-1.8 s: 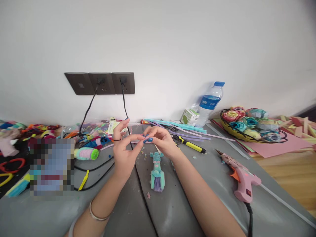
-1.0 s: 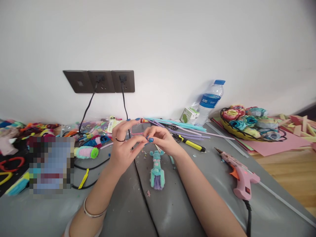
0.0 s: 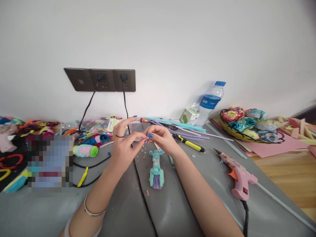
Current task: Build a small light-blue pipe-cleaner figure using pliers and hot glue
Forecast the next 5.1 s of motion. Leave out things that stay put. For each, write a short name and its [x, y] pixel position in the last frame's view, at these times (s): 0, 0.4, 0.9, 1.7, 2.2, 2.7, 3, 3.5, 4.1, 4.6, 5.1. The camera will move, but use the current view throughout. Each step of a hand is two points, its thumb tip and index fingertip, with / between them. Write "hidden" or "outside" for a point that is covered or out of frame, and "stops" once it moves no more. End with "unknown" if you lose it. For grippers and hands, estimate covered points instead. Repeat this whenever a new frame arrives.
pink hot glue gun: [239, 174] [239, 174] [239, 174] [239, 174] [239, 174] [239, 174] [239, 174] [239, 174] [239, 172] [246, 169] [223, 164]
left hand: [143, 136]/[144, 138] [141, 134]/[142, 137] [143, 136]/[145, 139] [152, 150]/[148, 155] [160, 169]/[145, 170] [157, 154]/[151, 153] [168, 162]/[168, 149] [164, 156]/[165, 152] [147, 141]/[149, 143] [143, 145]/[144, 143] [149, 148]/[149, 148]
right hand: [148, 134]/[148, 137] [148, 133]/[149, 137] [155, 131]/[154, 136] [175, 171]/[175, 174] [229, 172]/[224, 180] [227, 155]/[206, 157] [196, 146]/[181, 152] [186, 140]/[174, 146] [240, 179]/[249, 196] [241, 177]/[244, 186] [205, 172]/[209, 186]

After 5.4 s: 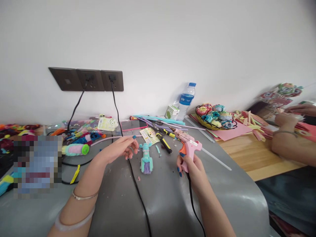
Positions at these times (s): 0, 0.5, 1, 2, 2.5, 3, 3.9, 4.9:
light-blue pipe-cleaner figure: [147, 159] [147, 159] [147, 159] [146, 154] [147, 151] [146, 134] [147, 131] [144, 127]
pink hot glue gun: [189, 145] [186, 147] [184, 146] [185, 146] [186, 146] [193, 149] [187, 150] [200, 151]
left hand: [139, 139]/[137, 149] [136, 140]/[129, 145] [112, 129]/[110, 135] [156, 161]/[140, 164] [141, 156]/[142, 150] [138, 139]/[142, 130] [139, 135]/[141, 127] [137, 133]/[138, 124]
right hand: [180, 154]/[180, 161] [176, 155]/[178, 160] [177, 156]/[178, 159] [177, 156]/[175, 155] [177, 155]/[176, 155] [187, 155]/[177, 154] [180, 159]/[171, 164] [194, 159]/[180, 155]

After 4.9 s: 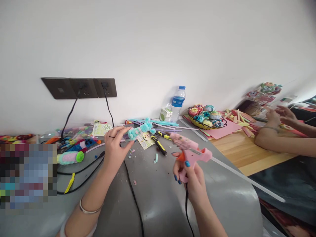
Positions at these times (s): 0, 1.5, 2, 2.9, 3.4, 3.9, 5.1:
light-blue pipe-cleaner figure: [137, 131] [126, 127] [127, 128] [128, 127] [130, 128] [134, 130] [139, 133]
pink hot glue gun: [190, 151] [197, 151] stops
left hand: [131, 137]/[132, 129] [124, 133]/[122, 125] [124, 134]/[123, 125] [124, 134]/[124, 126] [126, 135]/[125, 127] [129, 137]/[128, 128] [133, 139]/[133, 131]
right hand: [185, 159]/[173, 156] [141, 149]/[136, 151] [137, 150]/[136, 152] [136, 150]/[135, 153] [150, 144]/[148, 145] [152, 138]/[151, 139] [155, 132]/[154, 135]

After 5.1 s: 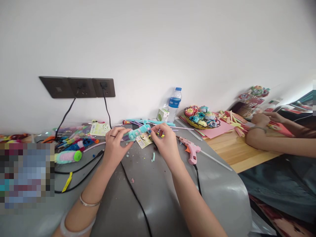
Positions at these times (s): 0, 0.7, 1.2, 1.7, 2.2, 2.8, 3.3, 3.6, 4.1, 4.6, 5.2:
light-blue pipe-cleaner figure: [137, 132] [137, 132] [137, 133] [138, 133] [138, 134] [138, 134] [139, 134] [139, 134] [139, 135] [127, 126] [109, 125]
left hand: [131, 138]/[131, 131] [131, 138]/[132, 130] [132, 138]/[132, 130] [132, 138]/[133, 130] [133, 138]/[133, 130] [134, 139]/[133, 131] [135, 139]/[134, 132] [135, 139]/[133, 133] [135, 140]/[133, 133] [123, 134]/[120, 125] [113, 131]/[105, 129]
right hand: [153, 131]/[152, 134] [154, 131]/[153, 133] [154, 130]/[158, 131] [156, 130]/[159, 132] [156, 130]/[160, 132] [157, 131]/[161, 133] [157, 131]/[161, 133] [156, 132]/[159, 134] [156, 132]/[160, 134] [173, 131]/[171, 141] [147, 159]/[148, 160]

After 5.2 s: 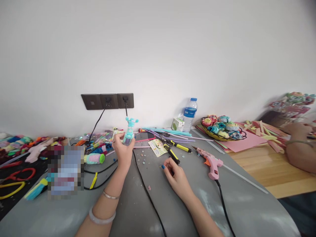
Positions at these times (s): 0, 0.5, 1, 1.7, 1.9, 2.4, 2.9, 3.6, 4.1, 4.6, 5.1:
light-blue pipe-cleaner figure: [129, 132] [128, 131] [135, 130] [140, 132] [142, 134] [147, 136] [153, 140] stops
pink hot glue gun: [212, 161] [212, 161] [212, 161] [212, 161] [210, 160] [214, 161] [211, 153] [193, 152] [194, 153] [195, 153] [205, 154]
left hand: [132, 138]/[125, 135] [130, 137]/[125, 133] [133, 136]/[130, 130] [137, 138]/[135, 132] [139, 139]/[138, 133] [143, 141]/[143, 135] [146, 144]/[148, 138] [149, 146]/[149, 139] stops
right hand: [163, 167]/[165, 168] [167, 163]/[167, 168] [150, 159]/[148, 160] [175, 153]/[174, 153] [209, 162]/[212, 168] [209, 167]/[216, 179] [205, 161]/[196, 162] [188, 161]/[181, 165] [188, 161]/[183, 167] [188, 162]/[182, 165] [196, 164]/[191, 165]

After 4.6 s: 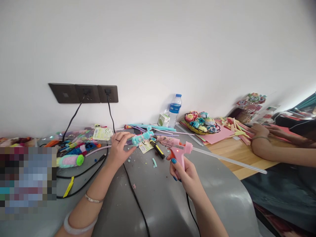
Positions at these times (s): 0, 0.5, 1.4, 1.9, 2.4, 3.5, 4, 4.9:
light-blue pipe-cleaner figure: [141, 138] [140, 138] [123, 127] [123, 128] [124, 130] [131, 131] stops
pink hot glue gun: [178, 147] [188, 148] [195, 158] [193, 160] stops
left hand: [134, 143]/[135, 136] [134, 143]/[134, 136] [123, 136]/[119, 129] [122, 136]/[120, 130] [123, 136]/[120, 130] [127, 138]/[126, 131] stops
right hand: [172, 157]/[167, 160] [179, 159]/[174, 160] [195, 159]/[201, 169] [138, 149]/[135, 150] [131, 149]/[129, 149] [145, 125]/[145, 126] [144, 127]/[143, 128] [166, 125]/[164, 132]

